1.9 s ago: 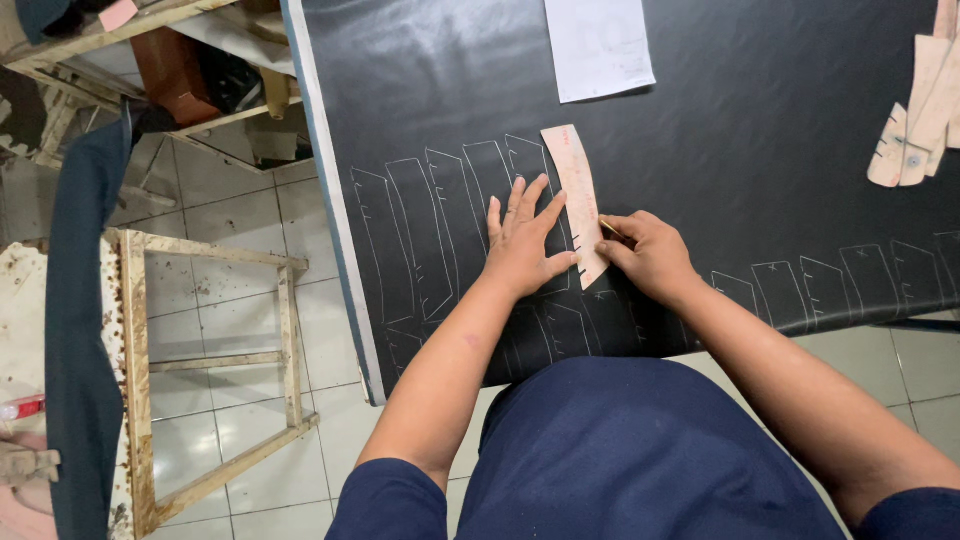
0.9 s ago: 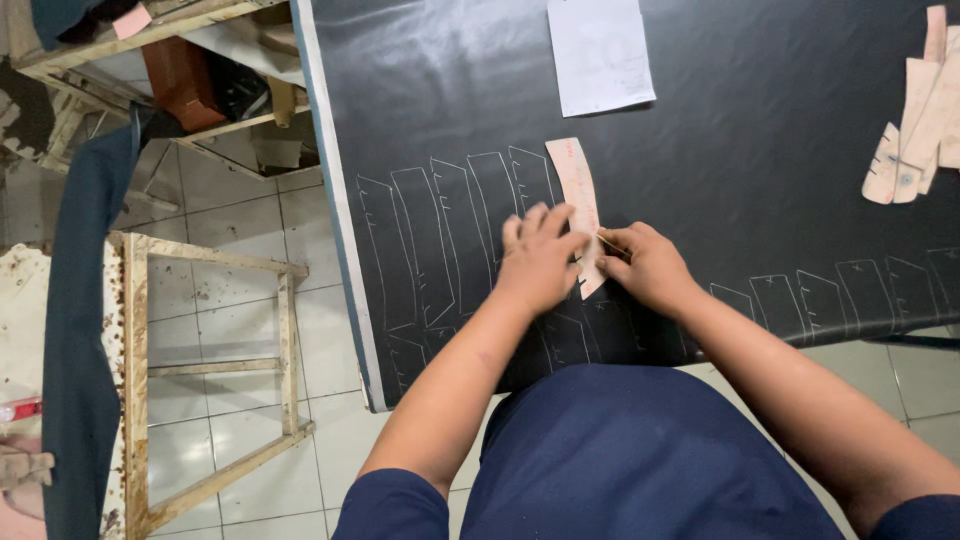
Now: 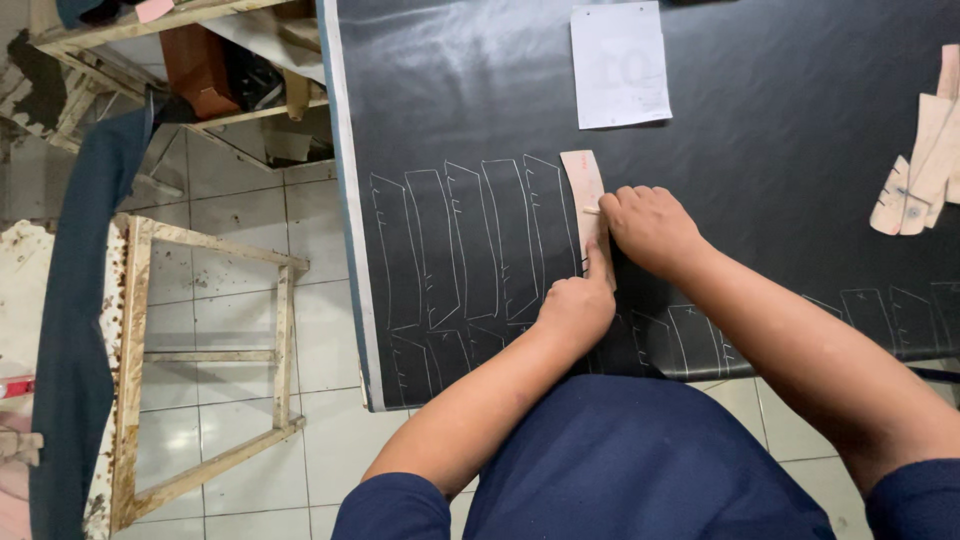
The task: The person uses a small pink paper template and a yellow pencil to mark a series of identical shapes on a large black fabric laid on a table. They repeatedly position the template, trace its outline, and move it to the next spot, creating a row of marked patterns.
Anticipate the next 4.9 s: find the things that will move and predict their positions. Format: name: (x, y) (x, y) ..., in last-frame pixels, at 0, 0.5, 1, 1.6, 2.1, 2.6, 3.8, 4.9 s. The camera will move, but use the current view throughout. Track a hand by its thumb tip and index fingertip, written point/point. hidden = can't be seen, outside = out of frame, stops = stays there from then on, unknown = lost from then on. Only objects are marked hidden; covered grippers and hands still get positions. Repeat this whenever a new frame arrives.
yellow pencil: (594, 212) (582, 235) (561, 163) (589, 139) (614, 235) (627, 288) (605, 280) (639, 228)
left hand: (597, 291)/(589, 256) (599, 285)/(585, 272) (600, 274)/(595, 258) (597, 270)/(595, 257) (594, 271)/(596, 254) (591, 285)/(597, 237) (584, 243)/(591, 244) (588, 281)/(594, 226)
right hand: (613, 219)/(612, 210) (580, 241)/(579, 238) (566, 171)/(568, 167) (589, 136)/(590, 133) (620, 241)/(619, 235) (634, 295)/(631, 288) (604, 284)/(600, 277) (633, 242)/(616, 231)

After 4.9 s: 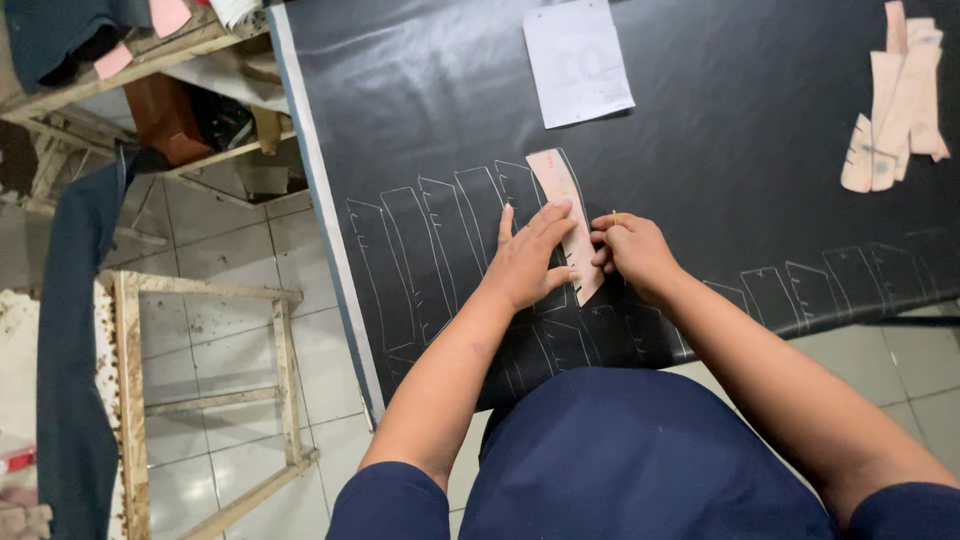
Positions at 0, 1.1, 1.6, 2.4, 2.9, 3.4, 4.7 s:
pink paper template: (573, 225) (688, 246) (634, 206) (631, 211) (627, 211) (627, 211) (613, 202)
yellow pencil: (615, 219) (708, 216) (666, 206) (657, 220) (654, 221) (653, 221) (610, 215)
left hand: (573, 278)/(571, 222) (605, 266)/(591, 213) (622, 266)/(608, 209) (630, 267)/(615, 216) (630, 268)/(613, 216) (629, 267)/(614, 216) (634, 265)/(618, 233)
right hand: (612, 233)/(594, 225) (699, 228)/(697, 216) (662, 221)/(659, 196) (660, 254)/(649, 211) (658, 255)/(647, 212) (658, 255)/(647, 212) (609, 215)/(612, 210)

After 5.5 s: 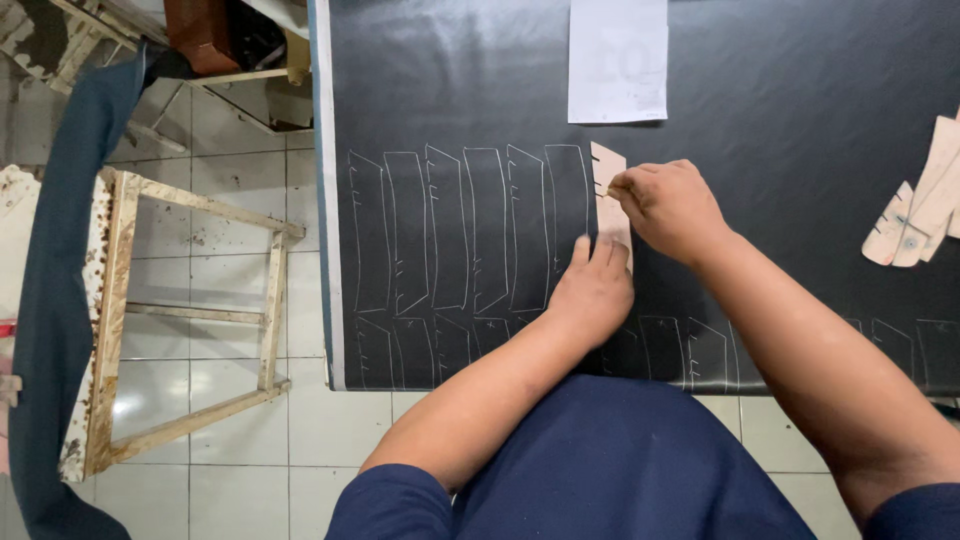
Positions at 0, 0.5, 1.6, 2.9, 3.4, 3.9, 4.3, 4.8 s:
pink paper template: (612, 219) (611, 218) (609, 216) (623, 232) (618, 226) (637, 230) (674, 275) (674, 231)
yellow pencil: (607, 195) (605, 169) (611, 140) (621, 316) (615, 248) (643, 295) (667, 284) (696, 270)
left hand: (621, 282)/(616, 266) (618, 282)/(615, 267) (609, 274)/(610, 261) (610, 286)/(621, 235) (598, 241)/(613, 234) (624, 275)/(607, 259) (647, 250)/(657, 237) (655, 306)/(657, 232)
right hand: (612, 191)/(615, 190) (605, 171)/(609, 170) (610, 134)/(617, 133) (626, 324)/(626, 316) (621, 257)/(623, 250) (665, 291)/(643, 291) (716, 306)/(695, 305) (688, 271)/(691, 257)

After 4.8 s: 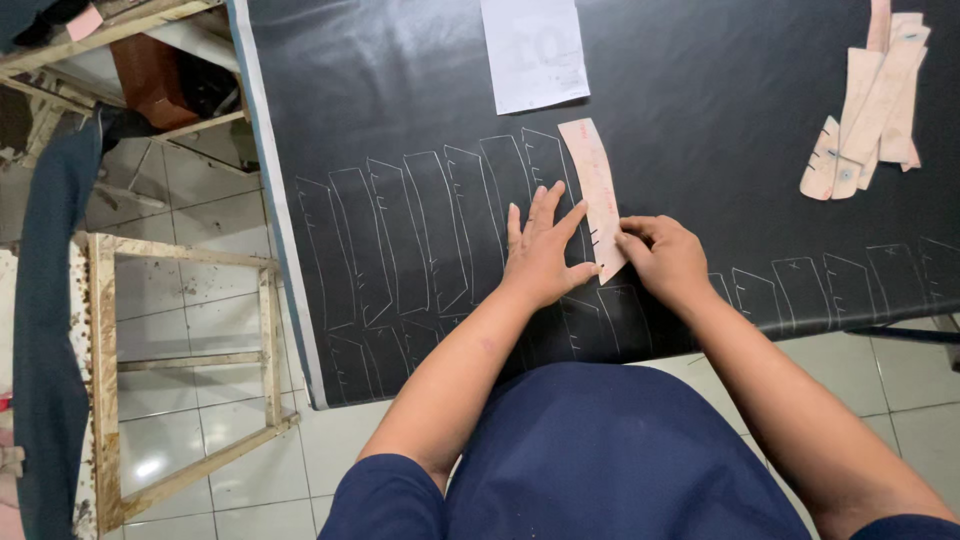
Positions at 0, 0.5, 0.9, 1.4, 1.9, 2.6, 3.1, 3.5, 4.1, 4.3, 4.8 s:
pink paper template: (600, 199) (599, 199) (599, 199) (600, 197) (595, 193) (586, 189) (584, 184) (589, 188) (599, 193) stops
yellow pencil: (629, 233) (631, 237) (630, 238) (628, 236) (604, 184) (562, 154) (565, 104) (595, 127) (632, 255) (631, 260) (606, 281)
left hand: (594, 274)/(583, 203) (594, 272)/(583, 202) (596, 269)/(583, 202) (598, 266)/(586, 200) (608, 265)/(596, 218) (601, 255)/(598, 242) (594, 250)/(592, 239) (595, 250)/(597, 234) (590, 248)/(596, 236) (593, 258)/(598, 235) (591, 251)/(596, 216)
right hand: (620, 236)/(623, 221) (621, 249)/(621, 222) (619, 255)/(621, 224) (618, 256)/(620, 225) (605, 192)/(607, 184) (562, 155)/(571, 153) (562, 93)/(570, 91) (597, 121)/(601, 119) (641, 258)/(641, 249) (642, 265)/(639, 258) (611, 291)/(610, 282)

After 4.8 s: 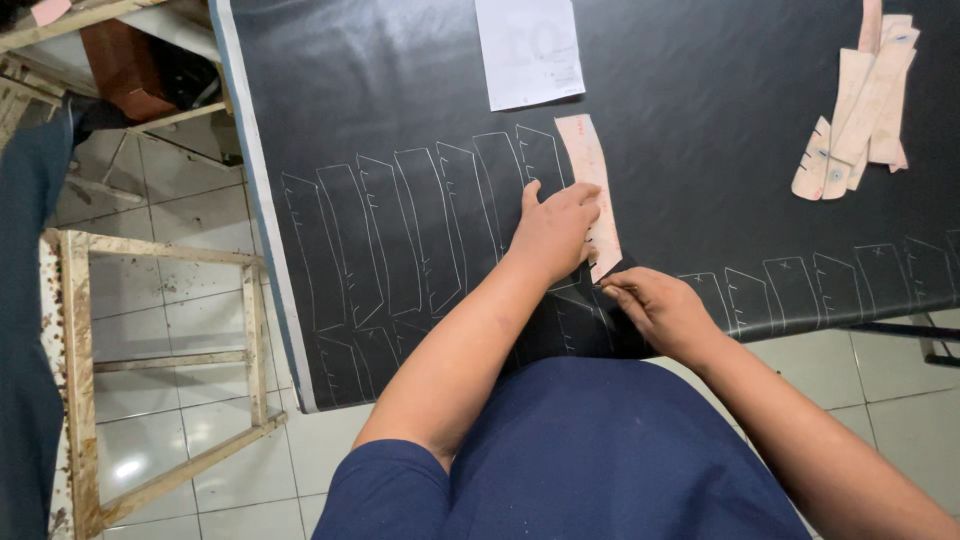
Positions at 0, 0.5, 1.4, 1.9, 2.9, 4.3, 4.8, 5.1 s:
pink paper template: (597, 198) (594, 194) (593, 193) (596, 192) (658, 186) (659, 190) (657, 193) (652, 194)
yellow pencil: (605, 283) (599, 264) (615, 214) (632, 191) (698, 166) (692, 208) (690, 212) (684, 215)
left hand: (588, 253)/(594, 217) (580, 230)/(585, 229) (572, 232)/(587, 210) (586, 234)/(581, 189) (618, 237)/(608, 182) (656, 249)/(642, 195) stops
right hand: (609, 294)/(607, 284) (607, 269)/(606, 261) (618, 214)/(615, 213) (604, 197)/(608, 191) (680, 187)/(690, 169) (686, 246)/(680, 200) stops

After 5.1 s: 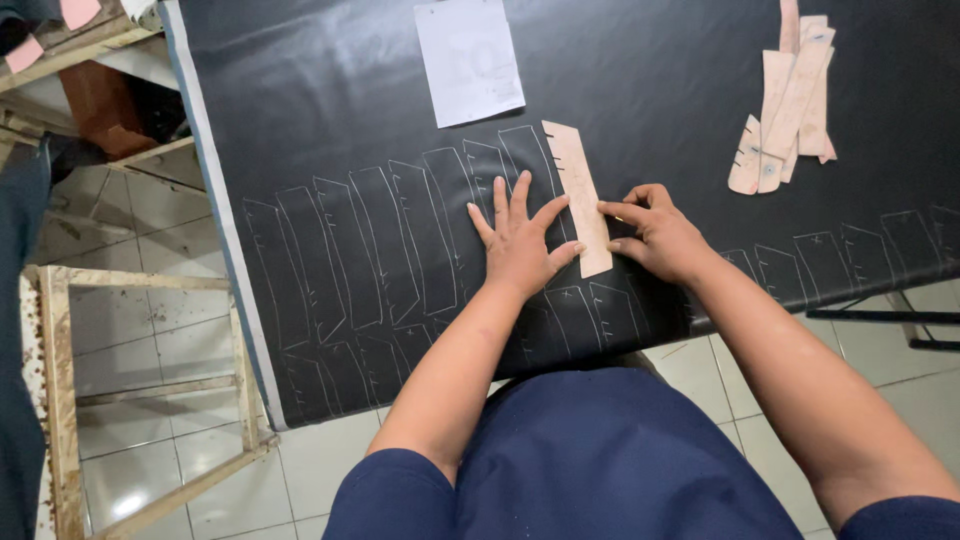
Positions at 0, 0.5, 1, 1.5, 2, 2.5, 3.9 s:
pink paper template: (581, 198) (581, 194) (574, 176) (573, 183) (574, 185) (573, 184) (581, 194)
yellow pencil: (614, 216) (610, 171) (567, 197) (558, 154) (549, 128) (539, 110) (618, 265)
left hand: (581, 253)/(566, 201) (601, 251)/(592, 225) (596, 249)/(585, 235) (596, 245)/(591, 227) (592, 243)/(589, 231) (588, 242)/(588, 228) (581, 249)/(581, 206)
right hand: (612, 248)/(602, 205) (609, 183)/(607, 175) (564, 201)/(566, 197) (560, 149)/(562, 147) (551, 129)/(554, 127) (540, 109)/(543, 104) (627, 270)/(624, 262)

